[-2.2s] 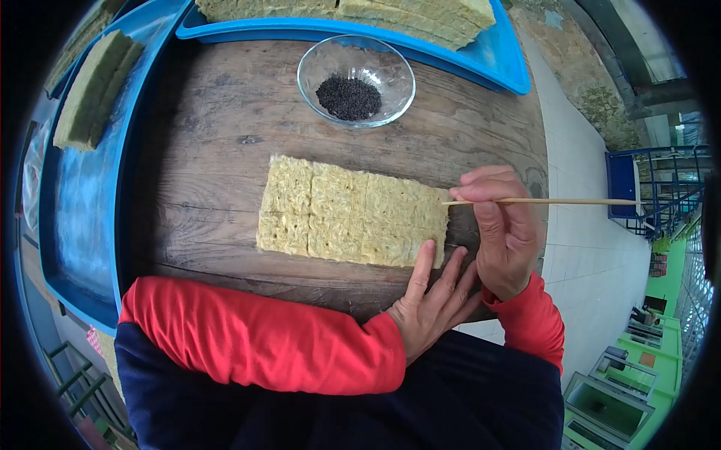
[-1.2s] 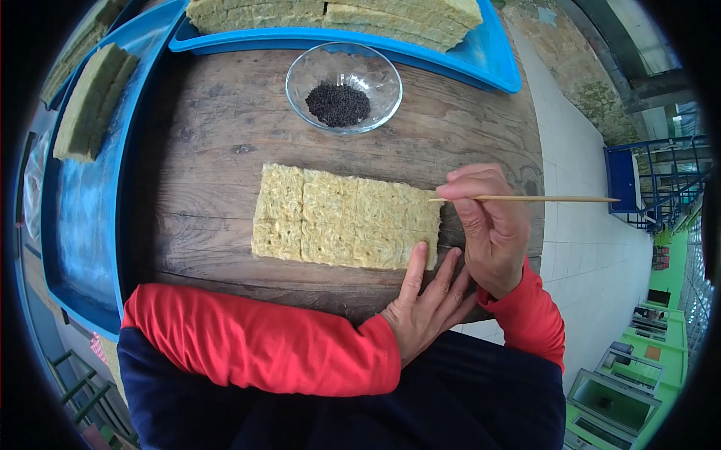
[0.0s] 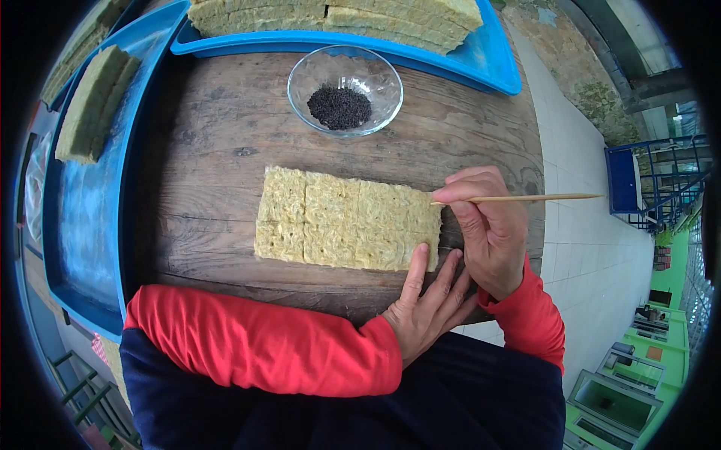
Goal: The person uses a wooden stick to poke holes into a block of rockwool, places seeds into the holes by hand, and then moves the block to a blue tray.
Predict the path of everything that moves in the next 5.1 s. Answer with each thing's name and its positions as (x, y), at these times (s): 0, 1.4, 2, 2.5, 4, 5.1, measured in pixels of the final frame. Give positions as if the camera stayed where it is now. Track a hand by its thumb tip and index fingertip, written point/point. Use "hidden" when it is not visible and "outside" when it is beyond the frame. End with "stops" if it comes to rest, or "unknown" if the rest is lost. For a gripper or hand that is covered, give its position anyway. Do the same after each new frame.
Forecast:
thin wooden skewer stick: (517, 198) (495, 176) (488, 182) (484, 188) (480, 204) (490, 207)
right hand: (447, 198)/(439, 196) (419, 188)/(405, 182) (414, 191)/(402, 187) (411, 195)/(398, 191) (393, 221)/(386, 211) (405, 215)/(393, 209)

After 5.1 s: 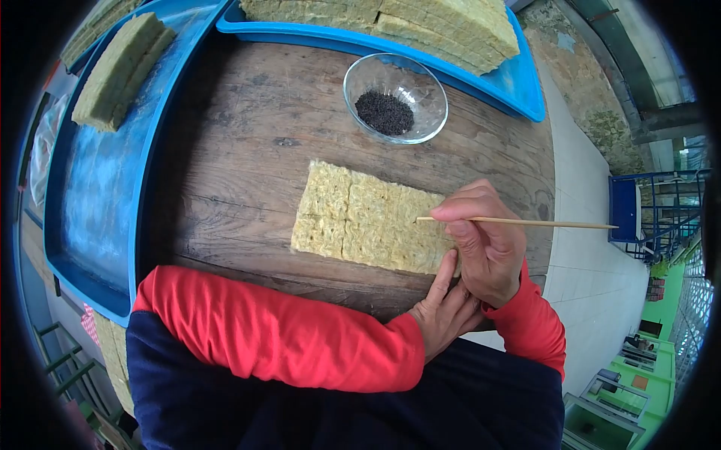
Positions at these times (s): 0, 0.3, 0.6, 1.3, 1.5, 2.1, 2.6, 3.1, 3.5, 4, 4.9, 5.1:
thin wooden skewer stick: (518, 222) (514, 224) (512, 226) (507, 232) (516, 223) (516, 224) (522, 219) (518, 228) (516, 228) (517, 223) (520, 224) (518, 210)

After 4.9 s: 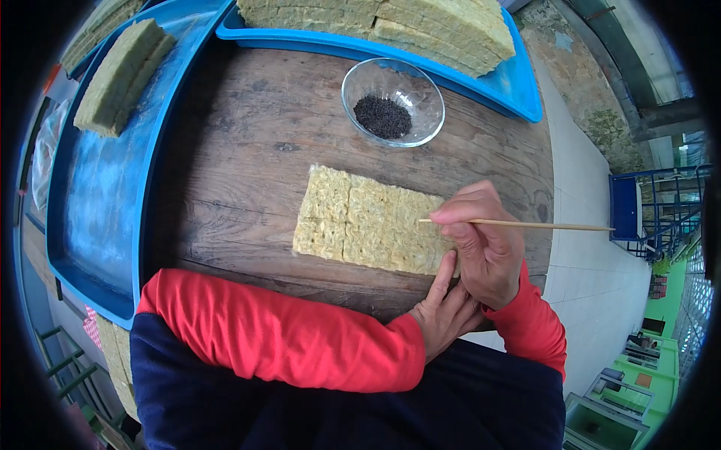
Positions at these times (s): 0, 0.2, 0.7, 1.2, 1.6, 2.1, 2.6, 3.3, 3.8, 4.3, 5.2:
thin wooden skewer stick: (517, 224) (515, 210) (508, 172) (479, 168) (477, 171) (477, 176) (475, 182) (496, 152) (338, 175) (336, 167) (343, 190)

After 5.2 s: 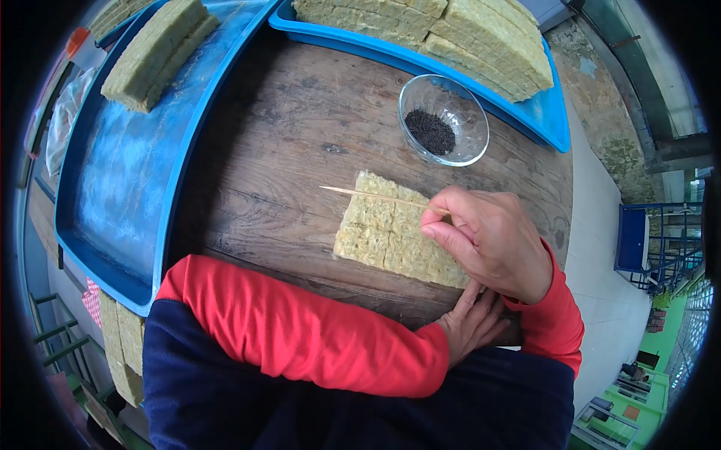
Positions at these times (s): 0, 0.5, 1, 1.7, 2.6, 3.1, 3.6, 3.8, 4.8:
thin wooden skewer stick: (389, 199) (597, 170) (516, 195) (515, 199) (517, 201) (510, 203) (538, 196) (517, 190) (510, 197)
right hand: (428, 230)/(435, 220) (555, 217)/(512, 235) (450, 216)/(439, 209) (452, 216)/(441, 213) (450, 216)/(441, 214) (442, 220)/(433, 216) (468, 206)/(448, 203) (458, 198)/(441, 191) (445, 196)/(430, 192)

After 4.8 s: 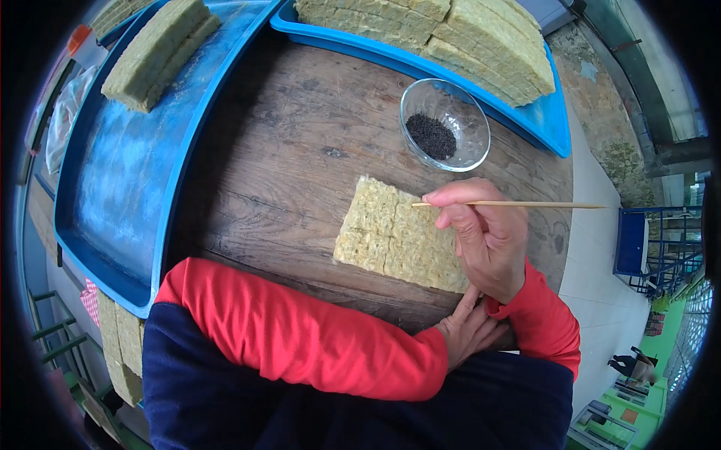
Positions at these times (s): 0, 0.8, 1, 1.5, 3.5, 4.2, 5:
thin wooden skewer stick: (511, 204) (512, 205) (509, 206) (506, 204) hidden (505, 179) (497, 178)

